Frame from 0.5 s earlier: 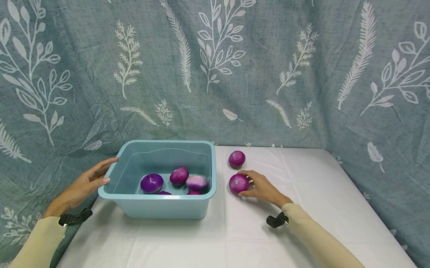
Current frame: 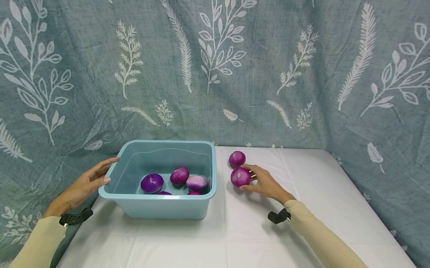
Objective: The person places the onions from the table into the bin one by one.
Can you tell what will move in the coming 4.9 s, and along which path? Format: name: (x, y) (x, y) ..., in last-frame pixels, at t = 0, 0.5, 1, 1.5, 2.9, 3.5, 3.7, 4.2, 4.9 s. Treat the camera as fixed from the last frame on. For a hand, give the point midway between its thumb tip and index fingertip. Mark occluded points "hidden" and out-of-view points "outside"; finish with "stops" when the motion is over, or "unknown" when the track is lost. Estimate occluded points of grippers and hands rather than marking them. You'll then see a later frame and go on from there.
purple onion: (241, 177) (240, 169) (234, 160) (227, 153) (197, 185) stops
right hand: (245, 176) (244, 167) (239, 159) (232, 153) (221, 154) (244, 154) (245, 155) (243, 156) (241, 157)

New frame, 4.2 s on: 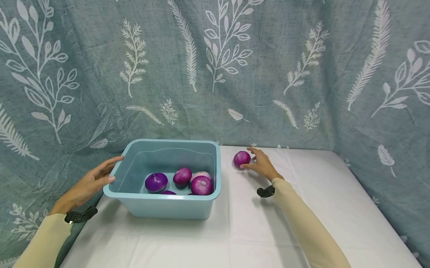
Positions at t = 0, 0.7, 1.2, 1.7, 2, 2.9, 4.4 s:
purple onion: (242, 160) (242, 159) (243, 161) (247, 160) (246, 157) (238, 150) (202, 170)
right hand: (248, 156) (246, 157) (247, 158) (251, 158) (250, 156) (243, 149) (216, 152)

